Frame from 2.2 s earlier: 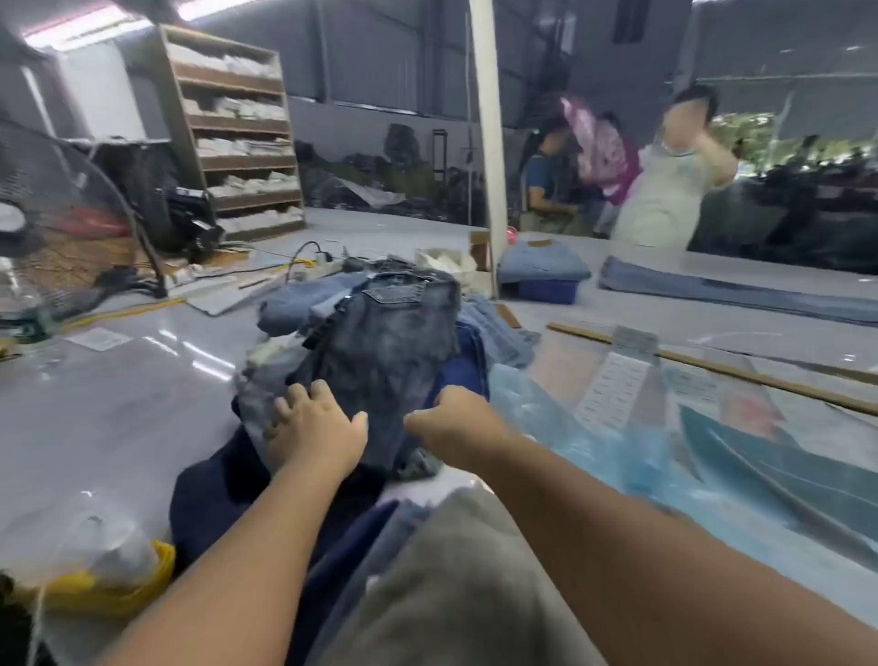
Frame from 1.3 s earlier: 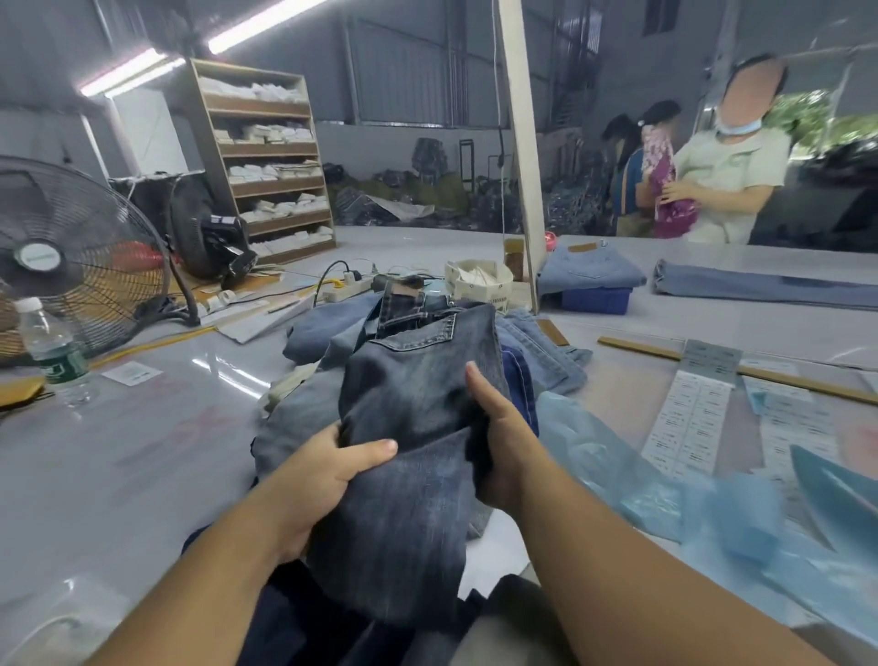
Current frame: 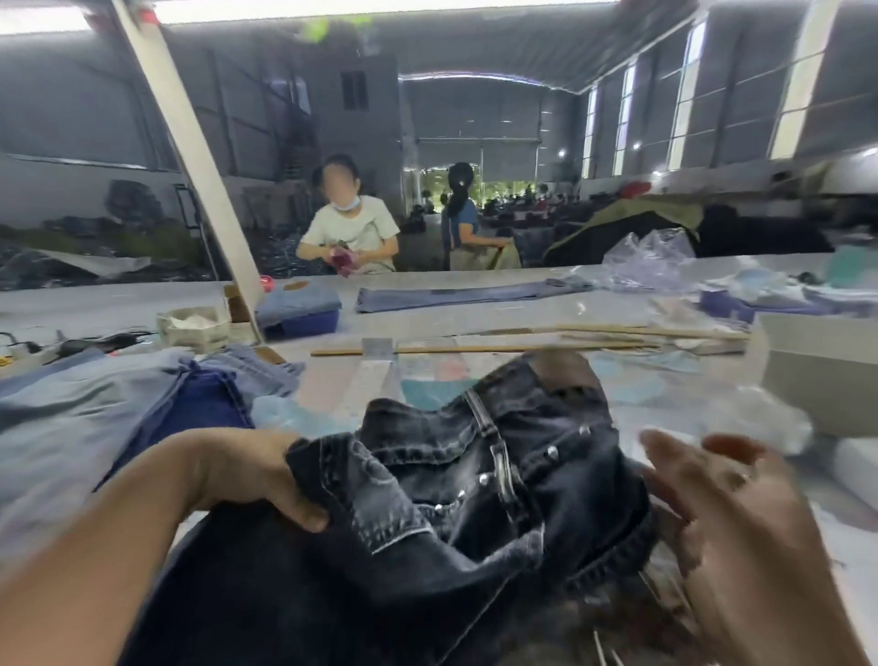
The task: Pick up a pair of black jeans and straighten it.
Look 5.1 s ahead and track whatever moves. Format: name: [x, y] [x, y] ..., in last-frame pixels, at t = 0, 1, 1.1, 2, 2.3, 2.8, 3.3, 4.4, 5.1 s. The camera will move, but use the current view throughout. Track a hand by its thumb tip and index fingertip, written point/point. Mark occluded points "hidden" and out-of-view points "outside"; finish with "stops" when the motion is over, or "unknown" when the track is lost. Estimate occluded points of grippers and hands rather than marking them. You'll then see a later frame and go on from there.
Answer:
black jeans with embroidered pocket: [425, 529] [463, 530] [457, 525] [449, 551] [445, 544] [434, 536] [433, 544] [439, 543] [461, 564]
left hand: [329, 534]/[343, 486] [453, 469]/[388, 490] [430, 476]/[395, 484] [570, 453]/[581, 411] [381, 466]/[354, 478] [339, 397]/[319, 386] [410, 392]/[412, 380] [575, 500]/[566, 468] [459, 409]/[463, 377]
right hand: [627, 443]/[660, 435] [583, 441]/[557, 387] [572, 436]/[531, 370] [611, 461]/[592, 420] [542, 394]/[534, 360] [501, 405]/[492, 379] [579, 492]/[569, 479] [634, 493]/[655, 484] [590, 435]/[611, 446]

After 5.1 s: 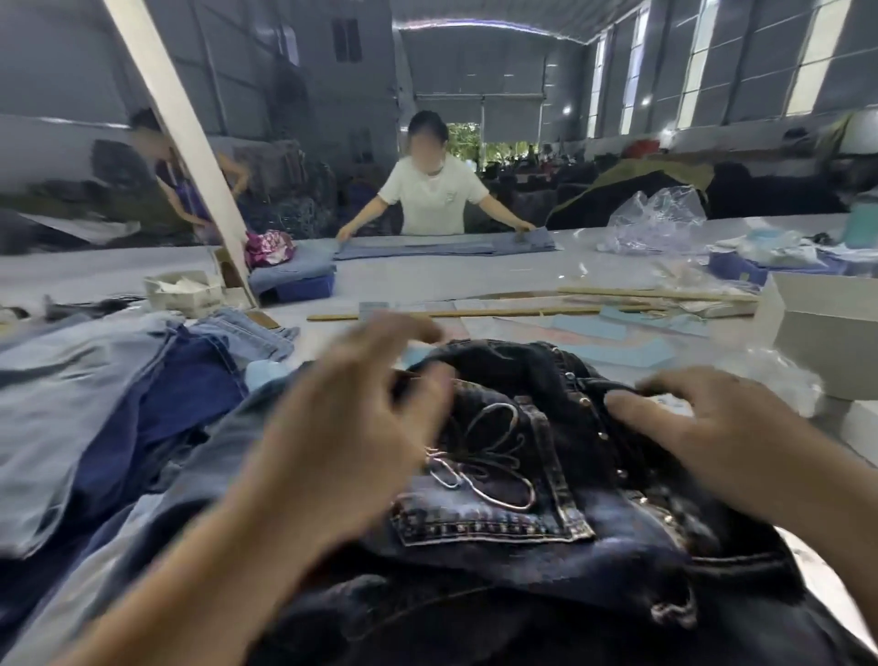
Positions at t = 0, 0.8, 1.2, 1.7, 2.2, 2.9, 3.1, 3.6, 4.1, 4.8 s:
black jeans with embroidered pocket: [460, 529] [364, 544] [333, 554] [312, 538] [312, 540] [357, 528] [366, 514] [393, 524] [413, 513] [426, 501]
left hand: [456, 365]/[461, 331] [287, 476]/[240, 460] [180, 527]/[206, 517] [194, 422]/[186, 418] [157, 502]/[148, 492] [316, 527]/[307, 434] [362, 451]/[362, 369] [514, 476]/[476, 385] [518, 467]/[482, 399] [493, 440]/[490, 420]
right hand: [602, 395]/[621, 407] [358, 396]/[370, 401] [351, 449]/[318, 445] [185, 443]/[252, 451] [286, 436]/[330, 431] [391, 429]/[439, 365] [449, 384]/[486, 369] [515, 437]/[539, 417] [549, 465]/[595, 392] [584, 469]/[599, 471]

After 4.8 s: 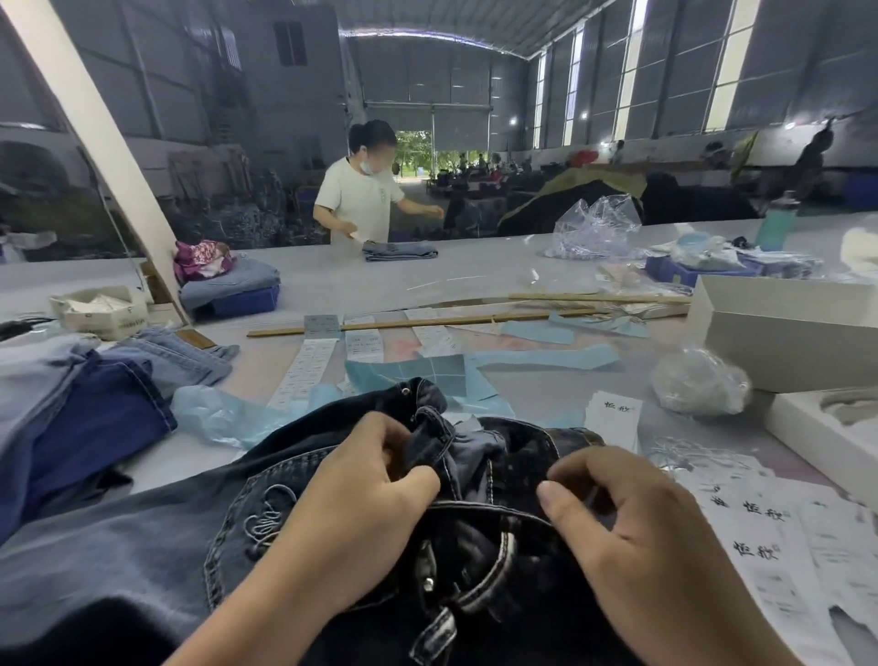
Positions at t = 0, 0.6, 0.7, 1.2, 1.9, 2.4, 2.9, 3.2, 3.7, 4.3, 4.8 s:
black jeans with embroidered pocket: [357, 549] [359, 547] [355, 546] [359, 574] [348, 574] [320, 589] [289, 582] [289, 592] [310, 580] [352, 536] [318, 513]
left hand: [431, 471]/[429, 448] [436, 472]/[413, 422] [440, 470]/[408, 417] [451, 414]/[422, 426] [359, 429]/[363, 454] [307, 473]/[313, 490] [331, 592]/[343, 582] [323, 555]/[362, 554] [326, 577]/[360, 544] [411, 432]/[403, 366] [495, 456]/[497, 455]
right hand: [528, 496]/[543, 497] [454, 521]/[472, 395] [450, 526]/[463, 411] [453, 547]/[412, 441] [367, 441]/[367, 432] [418, 484]/[382, 468] [300, 589]/[366, 448] [329, 553]/[348, 462] [358, 525]/[370, 447] [404, 452]/[435, 419] [391, 355]/[393, 317]

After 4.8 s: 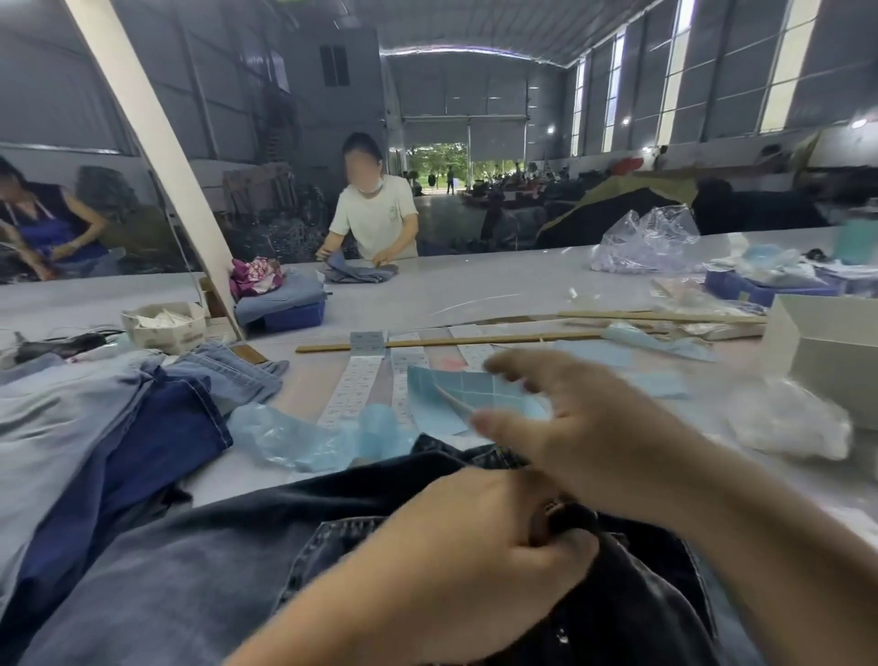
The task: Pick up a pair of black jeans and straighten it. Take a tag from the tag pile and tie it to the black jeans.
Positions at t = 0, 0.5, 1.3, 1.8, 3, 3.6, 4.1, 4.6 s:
black jeans with embroidered pocket: [384, 563] [438, 584] [464, 640] stops
small white printed sticker: hidden hidden [278, 520] [278, 520] [293, 519] [341, 438] [345, 424] [357, 413]
light blue sticker backing sheet: hidden hidden [295, 495] [295, 495] [311, 495] [352, 433] [362, 414] [374, 408]
left hand: [601, 532]/[593, 522] [403, 415]/[402, 427] [375, 488]/[370, 477] [392, 469]/[388, 473] [296, 507]/[296, 487] [343, 432]/[338, 439] [340, 400]/[344, 411] [348, 405]/[349, 393]
right hand: [472, 404]/[468, 358] [437, 456]/[444, 478] [434, 482]/[436, 467] [435, 459]/[432, 451] [380, 486]/[361, 481] [353, 446]/[359, 450] [379, 407]/[372, 419] [372, 411]/[367, 411]

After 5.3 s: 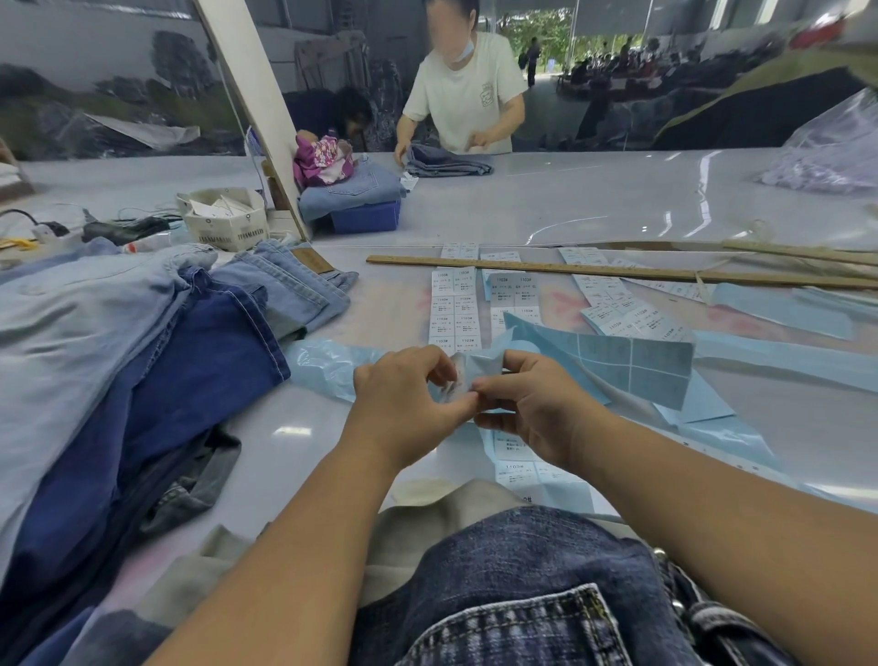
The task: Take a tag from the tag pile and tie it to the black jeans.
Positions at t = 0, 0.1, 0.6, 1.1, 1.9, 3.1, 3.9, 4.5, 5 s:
small white printed sticker: [458, 382] [457, 382] [447, 371] [443, 375] [714, 310] outside outside outside outside
light blue sticker backing sheet: [480, 376] [479, 376] [475, 376] [475, 389] hidden outside stops
left hand: [482, 384]/[456, 378] [476, 381]/[454, 377] [465, 383]/[449, 399] [436, 389]/[437, 403] [640, 294]/[637, 295] outside outside outside outside
right hand: [469, 386]/[458, 371] [469, 388]/[458, 373] [466, 402]/[456, 377] [477, 412]/[468, 379] [720, 300]/[717, 332] outside outside outside outside

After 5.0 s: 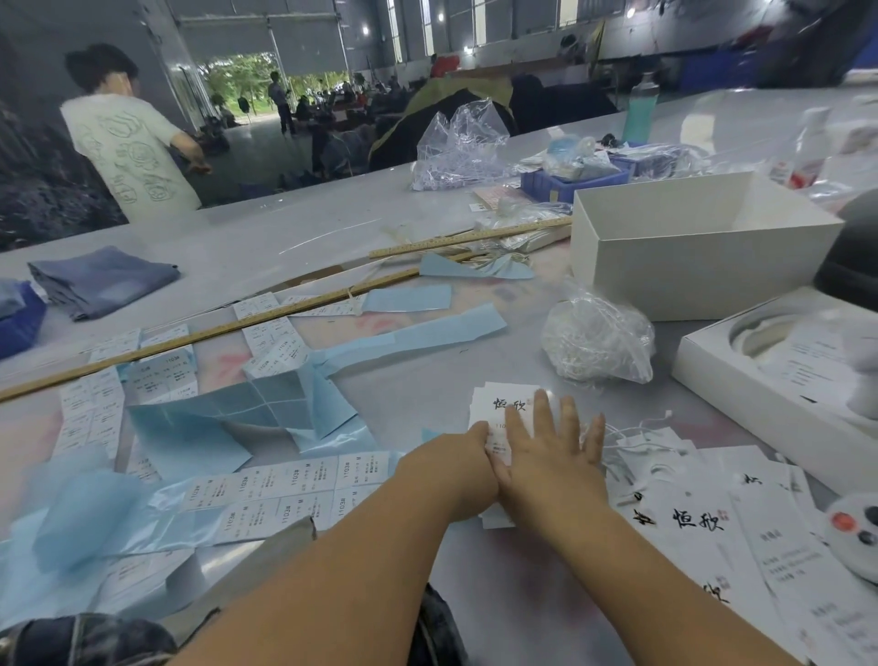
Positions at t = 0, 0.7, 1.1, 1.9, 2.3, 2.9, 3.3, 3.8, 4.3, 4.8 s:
small white printed sticker: [497, 446] [493, 443] [495, 435] [497, 411] [487, 414] [453, 445] [284, 649] hidden hidden hidden
white hang tag with black calligraphy: [502, 439] [508, 447] [507, 430] [500, 406] [483, 411] hidden hidden hidden hidden hidden
thin white tag string: [631, 435] [631, 435] [588, 437] [572, 449] [559, 448] hidden hidden hidden hidden hidden
left hand: [474, 468]/[484, 422] [475, 465]/[462, 452] [475, 469]/[464, 461] [499, 412]/[504, 410] [497, 410]/[509, 401] [467, 355]/[499, 376] [157, 530]/[257, 401] unknown
right hand: [491, 438]/[511, 396] [592, 501]/[591, 504] [585, 483]/[578, 483] [585, 419]/[567, 412] [549, 391]/[542, 417] [559, 353]/[618, 417] unknown

